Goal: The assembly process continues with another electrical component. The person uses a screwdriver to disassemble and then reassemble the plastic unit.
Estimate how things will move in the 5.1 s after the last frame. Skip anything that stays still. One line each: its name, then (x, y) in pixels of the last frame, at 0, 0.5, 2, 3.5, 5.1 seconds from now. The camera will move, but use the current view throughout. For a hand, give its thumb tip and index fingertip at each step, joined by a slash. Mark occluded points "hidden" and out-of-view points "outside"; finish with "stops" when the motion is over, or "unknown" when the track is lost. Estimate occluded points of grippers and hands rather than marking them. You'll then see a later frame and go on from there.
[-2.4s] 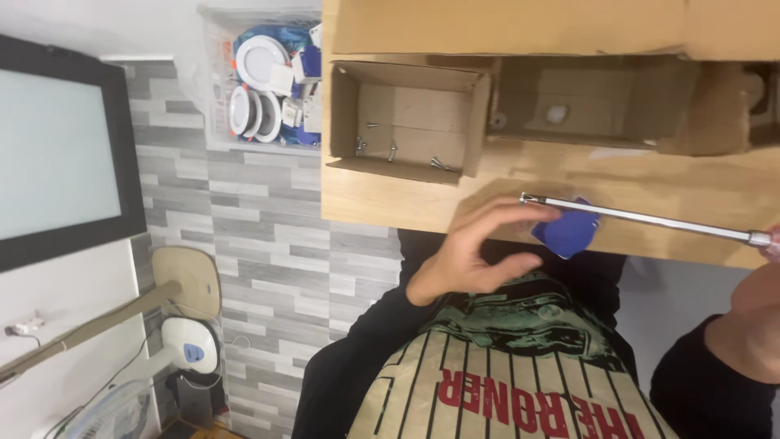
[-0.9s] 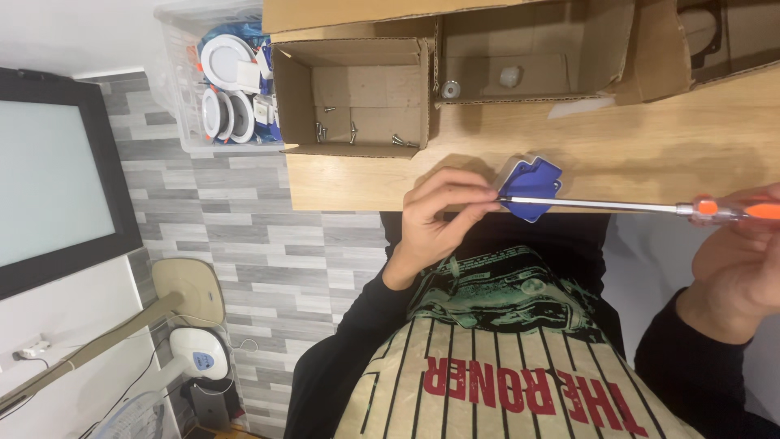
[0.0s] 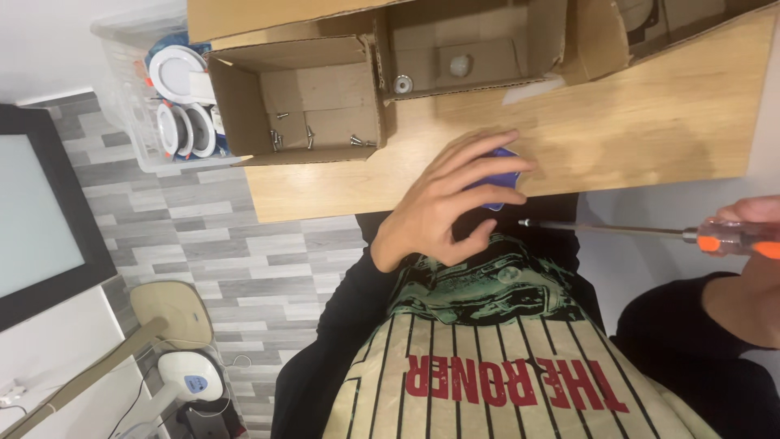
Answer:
orange-handled screwdriver: (689, 234) (669, 219) (602, 248) (610, 240) (618, 234)
blue and white plastic socket: (495, 177) (479, 193) (489, 192) stops
small silver screw: (523, 223) (514, 206) hidden hidden hidden
left hand: (494, 217)/(521, 202) (484, 213)/(500, 190) (505, 216)/(511, 183) (507, 213)/(512, 182) (513, 215)/(519, 182)
right hand: outside/(730, 222) outside/(721, 188) (674, 311)/(609, 253) (660, 290)/(592, 203) (612, 299)/(647, 231)

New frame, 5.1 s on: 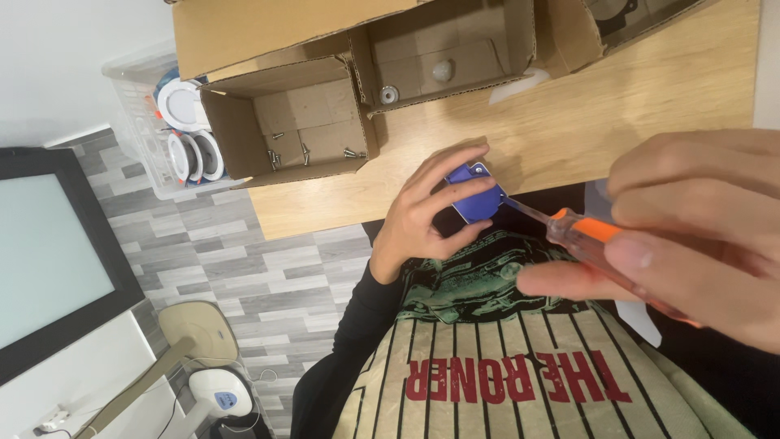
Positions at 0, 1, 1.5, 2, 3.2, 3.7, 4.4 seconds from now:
orange-handled screwdriver: (575, 232) (572, 244) (580, 263) (574, 232) (584, 232) (478, 192) (322, 134)
blue and white plastic socket: (473, 193) (470, 193) (472, 193) (471, 192) (474, 194) (470, 191) (457, 180)
left hand: (494, 216)/(494, 184) (492, 216)/(492, 183) (492, 217)/(492, 182) (492, 215)/(491, 181) (503, 228)/(486, 180) (498, 220)/(476, 177) (469, 199)/(454, 173)
right hand: (576, 295)/(601, 227) (554, 288)/(610, 270) (616, 320)/(540, 262) (583, 285)/(566, 232) (643, 277)/(581, 232) unknown

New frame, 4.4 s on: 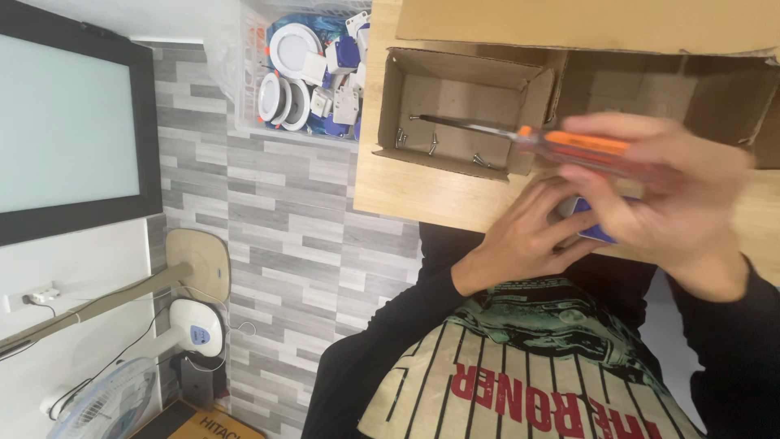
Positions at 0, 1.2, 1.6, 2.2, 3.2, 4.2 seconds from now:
orange-handled screwdriver: (536, 138) hidden (726, 241) (717, 250) (750, 289) outside
small silver screw: hidden hidden (530, 197) (539, 213) (557, 259) hidden
left hand: (603, 241)/(603, 213) (544, 264)/(549, 224) (563, 234)/(559, 196) (570, 230)/(573, 213) (606, 296)/(617, 250) (598, 252)/(630, 206)

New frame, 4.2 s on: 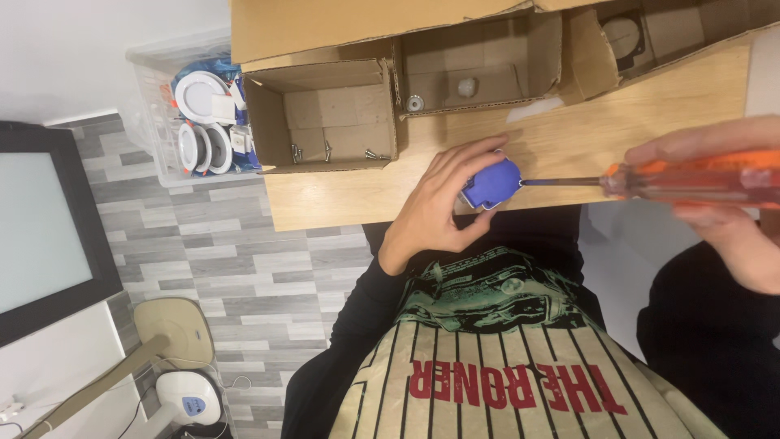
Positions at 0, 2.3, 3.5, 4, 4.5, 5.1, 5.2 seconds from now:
orange-handled screwdriver: (634, 182) (626, 192) (624, 194) (618, 201) stops
left hand: (497, 211)/(504, 158) (508, 203)/(511, 150) stops
right hand: (681, 199)/(667, 144) (695, 118)/(664, 135) (599, 241)/(698, 185) (686, 208)/(619, 197) (626, 212)/(712, 234) (647, 225)/(638, 207) (598, 225)/(664, 207)

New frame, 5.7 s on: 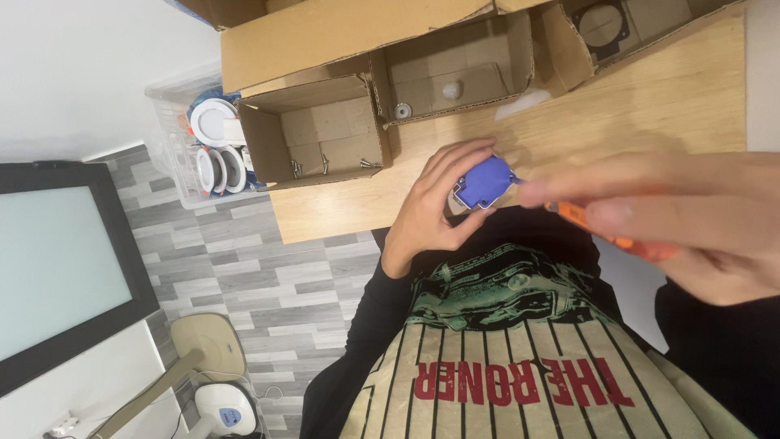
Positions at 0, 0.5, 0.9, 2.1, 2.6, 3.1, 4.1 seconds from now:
orange-handled screwdriver: (573, 212) (573, 196) (574, 208) hidden hidden (455, 139) (629, 148)
small silver screw: hidden hidden hidden (377, 169) (377, 169) (377, 169) (442, 176)
left hand: (498, 206)/(493, 153) (498, 207)/(492, 153) (498, 205)/(493, 152) (505, 219)/(486, 158) (513, 216)/(479, 152) (482, 205)/(462, 148) (433, 219)/(417, 181)
right hand: (615, 216)/(565, 199) (569, 216)/(622, 208) (634, 197)/(580, 184) unknown

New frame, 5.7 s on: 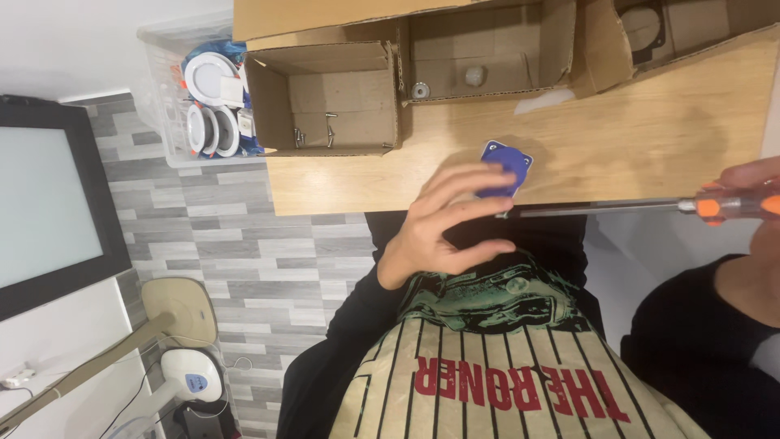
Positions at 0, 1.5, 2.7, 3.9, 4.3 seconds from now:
orange-handled screwdriver: (682, 205) (642, 219) (640, 223) (645, 201) (634, 210)
left hand: (513, 244)/(511, 207) (515, 203)/(530, 162) stops
right hand: outside/(739, 176) (620, 242)/(665, 201) (598, 254)/(679, 214) (675, 228)/(608, 194) (666, 222)/(652, 221)

